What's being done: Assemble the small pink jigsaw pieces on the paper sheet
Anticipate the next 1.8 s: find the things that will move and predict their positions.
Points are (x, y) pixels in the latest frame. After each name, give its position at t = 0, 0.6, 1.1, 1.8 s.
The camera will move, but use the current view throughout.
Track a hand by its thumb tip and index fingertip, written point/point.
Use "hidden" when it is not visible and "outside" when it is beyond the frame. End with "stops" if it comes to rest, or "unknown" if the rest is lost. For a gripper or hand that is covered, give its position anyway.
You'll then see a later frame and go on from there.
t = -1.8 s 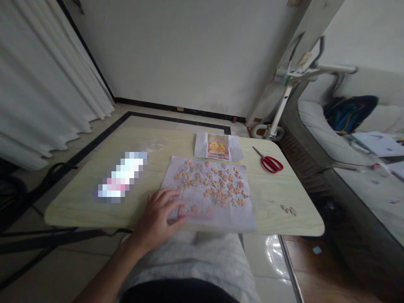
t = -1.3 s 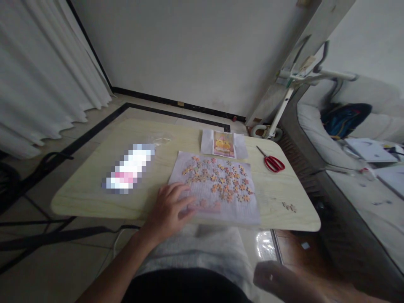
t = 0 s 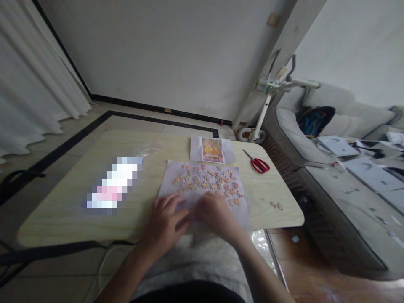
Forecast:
left hand: (188, 217)/(188, 217) (188, 217)/(189, 216) (188, 216)/(189, 215) (181, 213)/(180, 210)
right hand: (200, 209)/(200, 213) (199, 208)/(196, 210) (217, 197)/(214, 197) (209, 227)/(203, 225)

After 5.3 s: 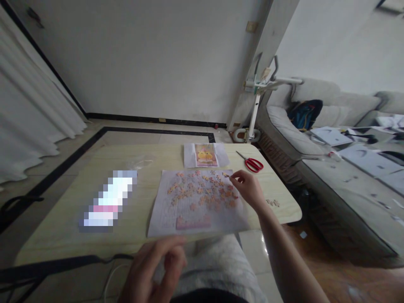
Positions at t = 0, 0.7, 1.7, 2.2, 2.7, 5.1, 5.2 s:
small pink jigsaw piece: (230, 178) (205, 208) (204, 212) (208, 208) hidden hidden hidden
right hand: (230, 179)/(230, 181) (208, 208)/(203, 206) (208, 215)/(205, 214) (211, 210)/(208, 211) (197, 213)/(193, 214) (213, 215)/(210, 216) (211, 219)/(208, 220)

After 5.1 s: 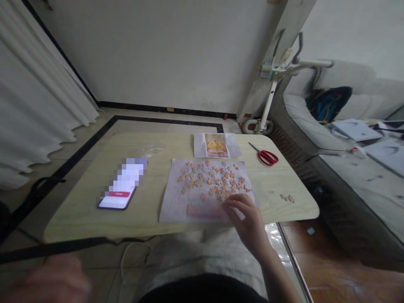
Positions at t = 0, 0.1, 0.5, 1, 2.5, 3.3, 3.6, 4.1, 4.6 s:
small pink jigsaw piece: (222, 205) (220, 209) (219, 217) (209, 207) (218, 205) (215, 205) hidden hidden hidden
right hand: (225, 207)/(222, 208) (223, 210)/(220, 211) (223, 222)/(221, 221) (231, 213)/(228, 207) (223, 211)/(218, 204) (218, 207)/(215, 208) (216, 203)/(213, 203) (209, 206)/(207, 208) (211, 206)/(208, 207)

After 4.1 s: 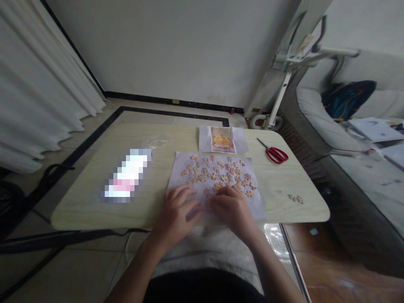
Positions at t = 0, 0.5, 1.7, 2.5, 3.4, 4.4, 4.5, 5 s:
right hand: (212, 202)/(210, 204) (214, 202)/(211, 203) (219, 204)/(213, 202) (222, 211)/(220, 205) (222, 212)/(221, 203) (209, 202)/(207, 203) stops

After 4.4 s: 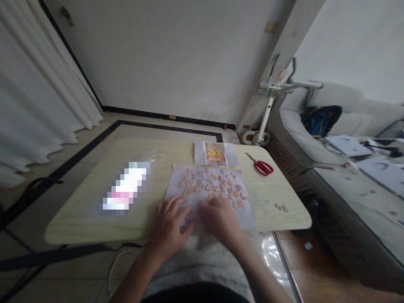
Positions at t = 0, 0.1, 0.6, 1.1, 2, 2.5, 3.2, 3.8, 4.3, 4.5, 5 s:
left hand: (191, 219)/(192, 212) (191, 219)/(192, 212) (192, 220)/(194, 217) (191, 219)/(195, 220) (191, 220)/(195, 220) (191, 220)/(194, 221) (191, 221)/(195, 220) (191, 220)/(195, 216) stops
right hand: (204, 212)/(201, 213) (203, 212)/(202, 214) (205, 212)/(203, 214) (205, 212)/(199, 205) (205, 209)/(201, 208) (205, 209)/(202, 208) (205, 211)/(204, 214) (207, 210)/(206, 211) (220, 202)/(220, 200) (242, 195)/(243, 193) (248, 190)/(248, 191)

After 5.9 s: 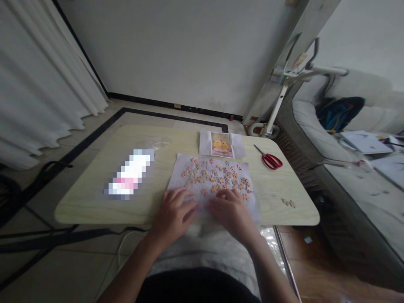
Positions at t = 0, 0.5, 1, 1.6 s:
right hand: (210, 208)/(208, 207) (210, 207)/(207, 208) (207, 208)/(206, 210) (218, 210)/(215, 206)

